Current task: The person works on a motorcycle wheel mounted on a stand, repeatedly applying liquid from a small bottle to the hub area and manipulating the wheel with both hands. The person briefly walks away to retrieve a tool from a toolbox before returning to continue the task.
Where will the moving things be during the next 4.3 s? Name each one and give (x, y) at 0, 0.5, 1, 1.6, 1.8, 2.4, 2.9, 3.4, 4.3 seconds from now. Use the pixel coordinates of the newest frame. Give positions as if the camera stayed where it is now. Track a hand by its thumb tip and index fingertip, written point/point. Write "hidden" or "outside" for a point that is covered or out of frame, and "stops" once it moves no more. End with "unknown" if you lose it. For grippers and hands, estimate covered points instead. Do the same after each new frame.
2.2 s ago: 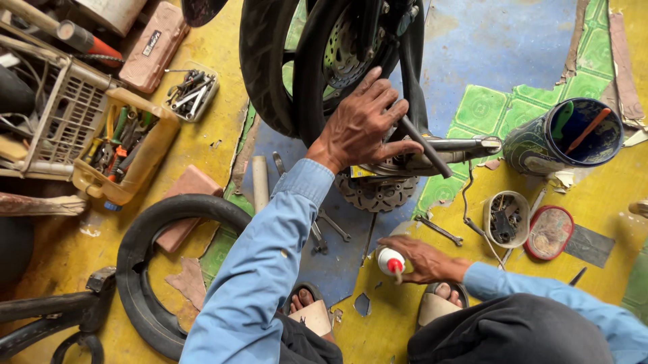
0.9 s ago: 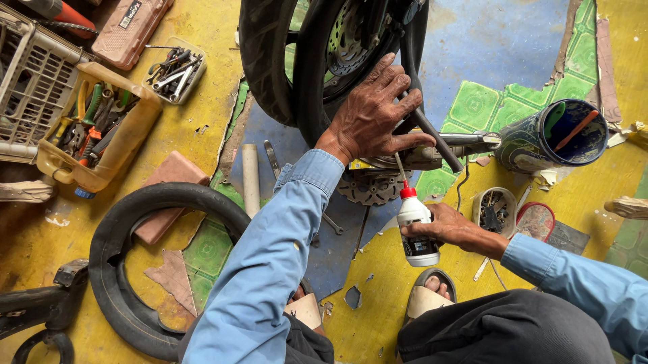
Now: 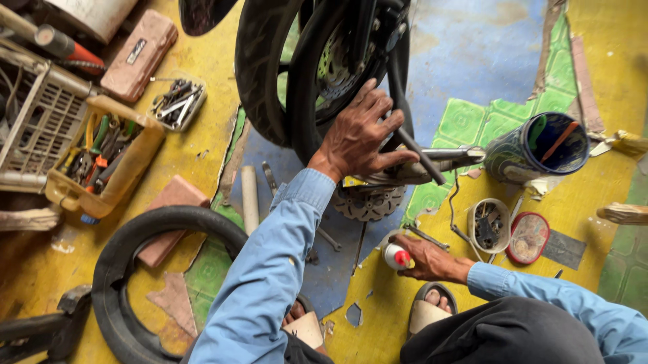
left hand: (417, 160)/(396, 119) (407, 153)/(387, 115) (385, 133)/(385, 105) (336, 75)/(314, 55) (292, 54)/(268, 50) (249, 77)/(219, 66) (269, 102)/(228, 67) (270, 106)/(233, 72) (268, 72)/(228, 31)
right hand: (401, 276)/(392, 243) (447, 150)/(454, 149) (389, 120)/(395, 120) (378, 112)/(399, 109) (428, 48)/(442, 58) (451, 85)/(464, 92) (457, 87)/(471, 89) stops

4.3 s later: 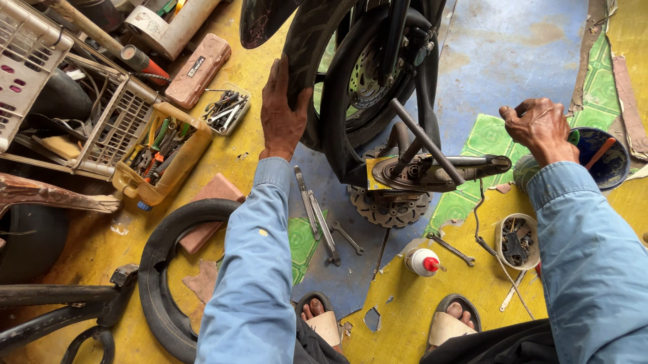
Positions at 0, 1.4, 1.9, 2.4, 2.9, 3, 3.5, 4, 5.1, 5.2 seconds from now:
right hand: (501, 109)/(514, 112) (450, 100)/(459, 102) (491, 118)/(504, 124) (497, 129)/(510, 134) (491, 126)/(504, 131) (489, 123)/(500, 127) (452, 92)/(457, 98) (392, 113)/(414, 135) (392, 112)/(416, 141) (391, 112)/(417, 141)

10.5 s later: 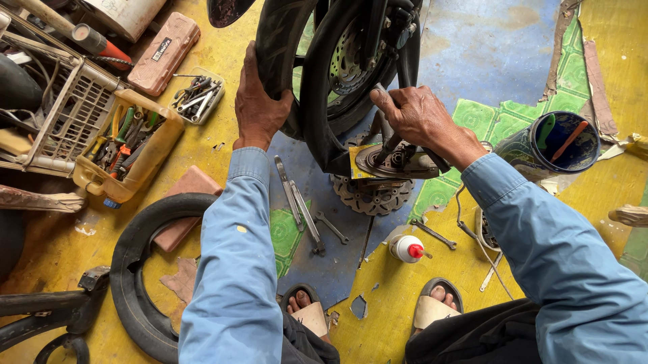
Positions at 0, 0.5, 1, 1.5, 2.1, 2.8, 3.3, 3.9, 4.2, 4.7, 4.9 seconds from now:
small white squeeze bottle with red cap: (407, 249) (407, 249) (407, 249) (407, 249) (405, 248) (423, 235) (424, 234) (423, 232) (424, 232) (421, 236) (417, 241)
left hand: (290, 84)/(252, 29) (296, 87)/(251, 39) (295, 84)/(251, 46) (427, 116)/(405, 54) (433, 142)/(428, 92) (441, 141)/(435, 92) stops
right hand: (372, 93)/(398, 124) (372, 94)/(397, 124) (379, 87)/(388, 111) (464, 235)/(449, 209) (397, 269)/(399, 237) (417, 238)/(417, 236) (417, 234)/(421, 238) (417, 232)/(419, 234) (418, 233)/(419, 233) (416, 251)/(420, 232) (416, 261)/(416, 231)

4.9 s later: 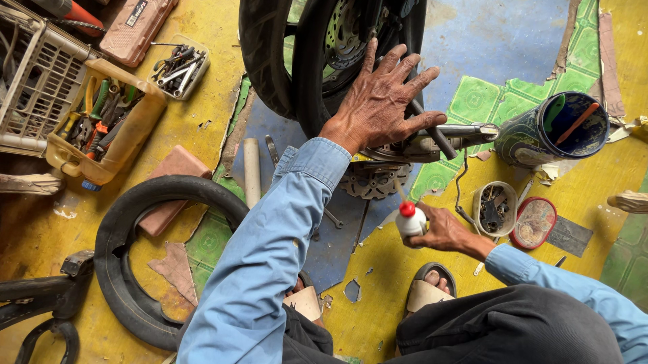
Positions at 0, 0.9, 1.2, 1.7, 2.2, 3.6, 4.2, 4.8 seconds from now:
left hand: (441, 120)/(436, 69) (442, 119)/(436, 68) (427, 87)/(428, 59) (419, 86)/(417, 71) (418, 87)/(415, 73) (422, 89)/(421, 72) stops
right hand: (408, 243)/(410, 214) (476, 152)/(474, 152) (430, 106)/(425, 101) (412, 110)/(426, 105) (412, 111)/(422, 105) (415, 111)/(418, 97) stops

